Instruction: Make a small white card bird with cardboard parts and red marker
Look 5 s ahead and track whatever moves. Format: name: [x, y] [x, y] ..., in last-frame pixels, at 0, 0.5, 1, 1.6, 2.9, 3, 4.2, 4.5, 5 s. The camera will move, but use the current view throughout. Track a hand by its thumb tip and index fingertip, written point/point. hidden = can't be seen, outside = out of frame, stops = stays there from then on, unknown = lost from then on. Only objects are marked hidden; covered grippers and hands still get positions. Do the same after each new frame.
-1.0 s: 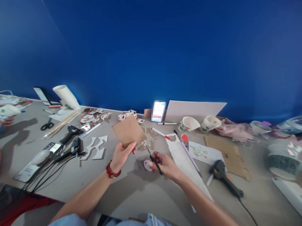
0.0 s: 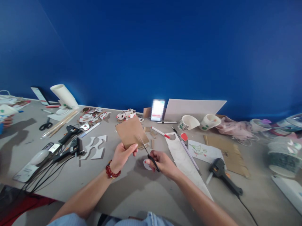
brown cardboard sheet: [132, 133] [132, 133] [133, 133] [133, 134] [134, 135] [134, 136] [137, 135] [141, 130] [141, 130]
black-handled scissors: [149, 154] [148, 155] [148, 154] [148, 154] [148, 154] [147, 154] [163, 137] [157, 134] [154, 137]
left hand: [137, 144]/[136, 150] [137, 145]/[136, 151] [138, 144]/[136, 151] [139, 146]/[137, 153] [139, 146]/[138, 154] [140, 146]/[138, 155] [138, 146]/[134, 150] [136, 142]/[134, 142] [136, 143]/[136, 147]
right hand: [145, 161]/[154, 162] [145, 162]/[154, 163] [145, 162]/[155, 163] [144, 162]/[155, 163] [144, 161]/[154, 162] [143, 162]/[153, 162] [155, 145]/[159, 143] [147, 140]/[153, 139] [145, 144]/[151, 143]

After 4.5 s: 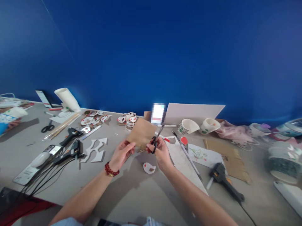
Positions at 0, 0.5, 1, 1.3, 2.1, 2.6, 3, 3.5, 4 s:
black-handled scissors: [157, 137] [154, 140] [153, 162] [152, 161] [148, 160] stops
left hand: [136, 145]/[134, 145] [136, 146]/[136, 150] [134, 145]/[135, 149] [133, 144]/[134, 147] [138, 148]/[139, 151] stops
right hand: [147, 144]/[153, 142] [145, 147]/[151, 146] [150, 169]/[158, 171] [149, 168]/[157, 170] [145, 164]/[151, 168] [145, 165]/[151, 166] stops

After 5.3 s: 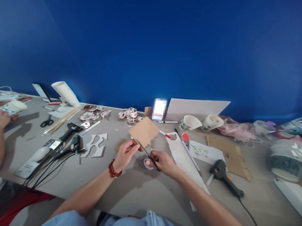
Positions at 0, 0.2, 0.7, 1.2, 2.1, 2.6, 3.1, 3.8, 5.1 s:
black-handled scissors: [149, 155] [149, 155] [147, 155] [147, 155] [146, 155] [147, 155] [148, 158] [154, 159] [151, 158]
right hand: [144, 163]/[157, 162] [144, 162]/[157, 162] [143, 165]/[154, 164] [142, 163]/[154, 162] [141, 163]/[153, 162] [141, 161]/[154, 162] [144, 168]/[154, 165] [152, 167]/[157, 169] [147, 165]/[155, 166]

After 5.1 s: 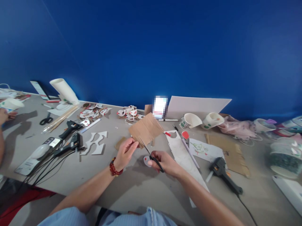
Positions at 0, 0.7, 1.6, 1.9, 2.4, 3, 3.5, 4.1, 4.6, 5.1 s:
black-handled scissors: [151, 156] [151, 155] [151, 155] [150, 155] [151, 154] [153, 153] [169, 153] [157, 140] stops
left hand: [137, 142]/[137, 148] [137, 142]/[136, 148] [138, 142]/[136, 149] [138, 142]/[135, 149] [139, 142]/[140, 147] [142, 143]/[141, 148] [137, 137]/[137, 142] [134, 137]/[135, 141] [139, 141]/[139, 145] [138, 139]/[137, 144]
right hand: [147, 162]/[154, 164] [147, 163]/[155, 164] [147, 163]/[157, 164] [146, 163]/[158, 163] [146, 161]/[157, 163] [146, 159]/[156, 162] [166, 158]/[173, 158] [158, 143]/[160, 136] [160, 134]/[158, 134] [157, 132]/[157, 127]

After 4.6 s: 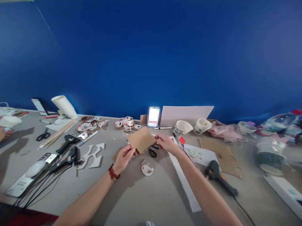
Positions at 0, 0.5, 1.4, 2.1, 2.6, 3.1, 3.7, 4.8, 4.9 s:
small cardboard strip: hidden [134, 149] [144, 157] [153, 156] [153, 156] [152, 157] [152, 157] [153, 159] [153, 159]
left hand: [136, 149]/[136, 153] [134, 147]/[134, 152] [142, 155]/[143, 159] [151, 155]/[150, 158] [153, 157]/[152, 159] [152, 158]/[151, 161] [152, 156]/[152, 160] [150, 162]/[154, 153] [150, 162]/[154, 152]
right hand: [156, 141]/[153, 142] [152, 140]/[152, 135] [146, 159]/[148, 161] [157, 155]/[156, 157] [155, 158]/[155, 157] [154, 159]/[153, 159] [156, 163]/[150, 161] [154, 160]/[156, 162] [154, 160]/[157, 163]

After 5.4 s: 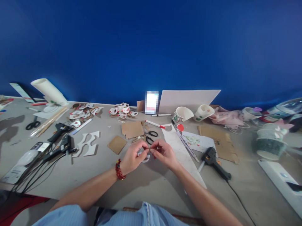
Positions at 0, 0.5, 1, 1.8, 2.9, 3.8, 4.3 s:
black-handled scissors: [148, 133] [148, 133] [148, 134] [151, 150] [150, 153] stops
small cardboard strip: [150, 149] [145, 144] [141, 138] [142, 138] [143, 142] stops
left hand: [147, 149]/[148, 152] [144, 145]/[144, 147] [140, 139]/[137, 142] [140, 140]/[139, 142] [143, 143]/[141, 145] stops
right hand: [151, 150]/[152, 150] [151, 146]/[152, 145] [155, 139]/[155, 137] [151, 158]/[157, 158] [149, 161]/[158, 163] stops

